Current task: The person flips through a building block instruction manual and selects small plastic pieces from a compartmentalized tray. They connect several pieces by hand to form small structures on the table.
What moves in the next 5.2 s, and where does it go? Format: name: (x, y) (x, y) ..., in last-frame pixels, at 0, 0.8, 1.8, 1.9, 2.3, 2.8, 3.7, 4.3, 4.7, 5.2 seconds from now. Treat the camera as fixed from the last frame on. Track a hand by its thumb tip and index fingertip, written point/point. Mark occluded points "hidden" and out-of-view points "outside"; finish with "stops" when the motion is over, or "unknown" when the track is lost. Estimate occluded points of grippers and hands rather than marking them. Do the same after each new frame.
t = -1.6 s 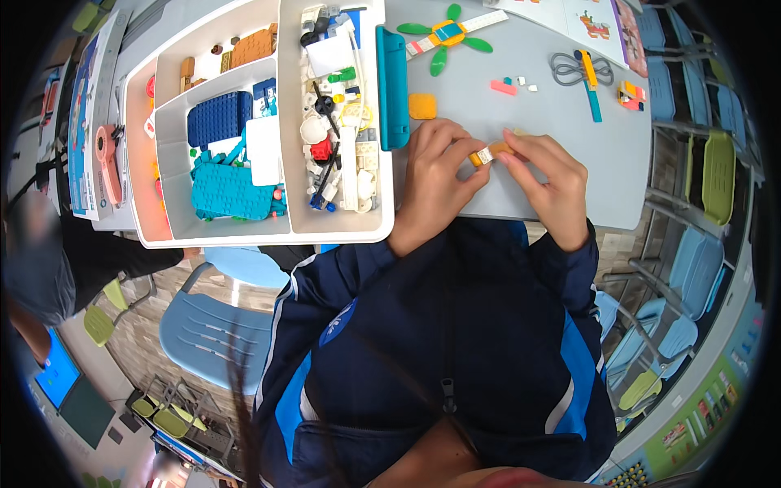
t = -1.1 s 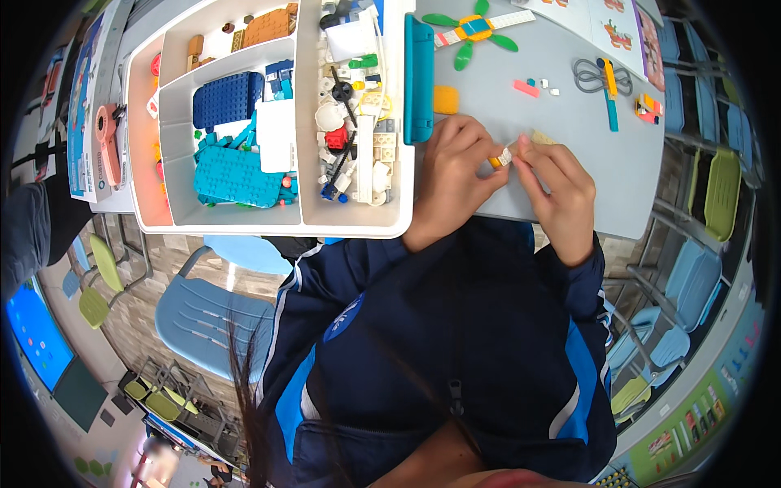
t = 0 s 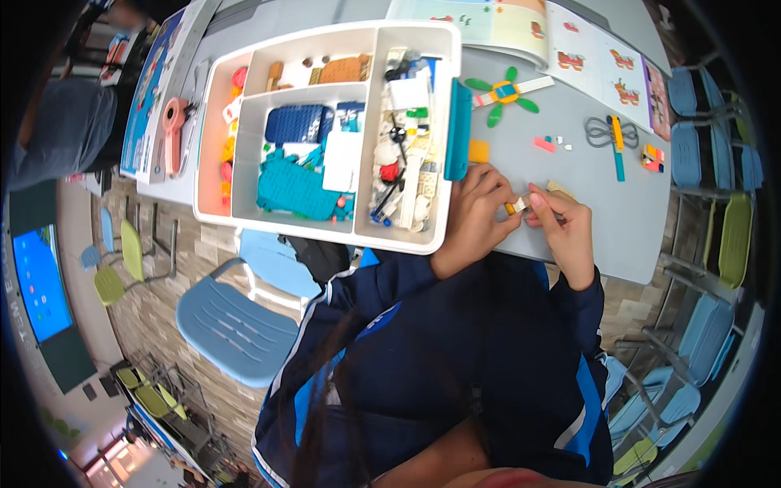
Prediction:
white oval tile: hidden hidden hidden hidden hidden hidden (539, 204) (529, 213) stops
right hand: (533, 197)/(529, 190) (420, 164)/(409, 165) (423, 204)/(414, 195) (413, 212)/(413, 197) (404, 208)/(406, 207) (399, 207)/(394, 205) (539, 206)/(543, 194) (533, 210)/(534, 204) (531, 206)/(527, 200) (531, 206)/(527, 202)

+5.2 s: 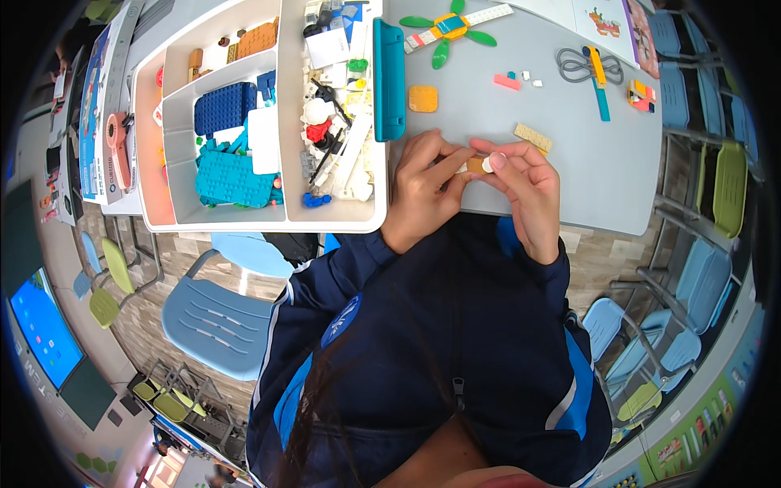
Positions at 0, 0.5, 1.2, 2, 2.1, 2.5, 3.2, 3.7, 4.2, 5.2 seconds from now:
right hand: (498, 156)/(493, 152) (494, 161)/(495, 158) (490, 162)/(476, 143) (478, 171)/(459, 148) (478, 172)/(459, 150) (476, 165)/(465, 141) (473, 164)/(468, 139) stops

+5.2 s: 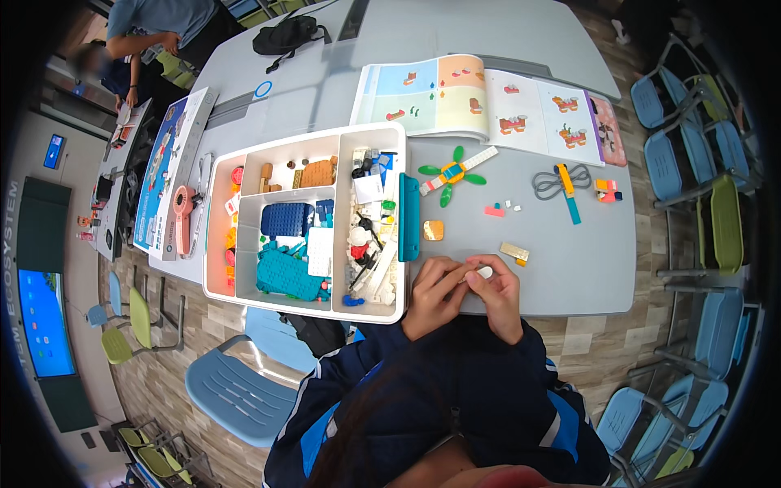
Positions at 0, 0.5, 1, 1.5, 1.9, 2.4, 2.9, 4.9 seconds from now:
brown, white and orange brick assembly: (472, 272) (471, 279) (473, 278) (471, 275) (473, 272) (484, 263) (489, 260) (467, 229)
white oval tile: (483, 272) (482, 278) (483, 275) (480, 272) (486, 266) (496, 258) (506, 258) (470, 210)
tan plate with orange piece: (515, 253) (515, 253) (515, 253) (515, 253) (515, 253) (513, 251) (530, 223) (528, 228)
left hand: (466, 280)/(474, 264) (472, 288)/(478, 267) (472, 287)/(478, 266) (472, 284)/(474, 265) (475, 277)/(472, 264) (483, 272)/(480, 257) (488, 268)/(485, 254) (464, 252)/(455, 245)
right hand: (471, 275)/(470, 260) (464, 287)/(479, 262) (465, 286)/(479, 260) (466, 286)/(481, 258) (488, 279)/(516, 246) (521, 265)/(522, 246) (534, 238)/(541, 221) (525, 244)/(535, 225)

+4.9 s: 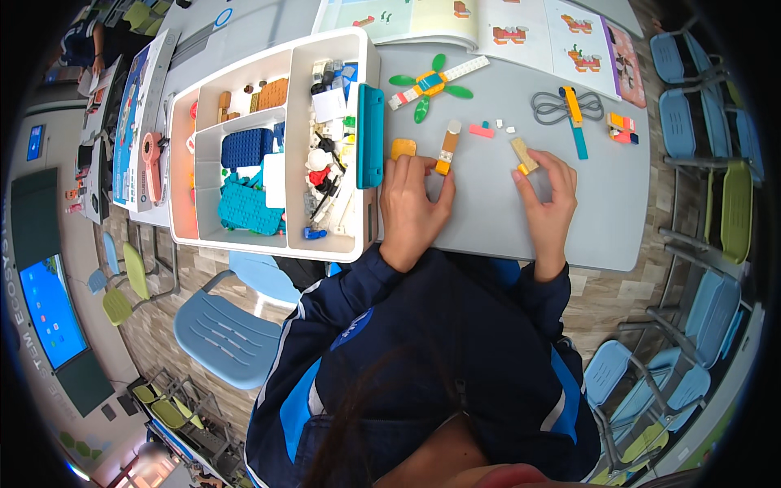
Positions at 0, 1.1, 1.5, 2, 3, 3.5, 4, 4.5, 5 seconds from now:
left hand: (445, 176)/(434, 168) (365, 295)/(366, 260) (184, 236)/(172, 232) (185, 213)/(181, 205) (207, 220)/(209, 220) (207, 219)/(209, 217) (194, 206)/(191, 198) (196, 208)/(178, 198) (197, 206)/(181, 198)
right hand: (519, 173)/(533, 153) (543, 185)/(549, 172) (520, 188)/(519, 177) (500, 185)/(500, 172) (440, 169)/(426, 156) (439, 200)/(426, 187) (416, 178)/(405, 168) (242, 162)/(208, 157) (219, 143)/(217, 139)

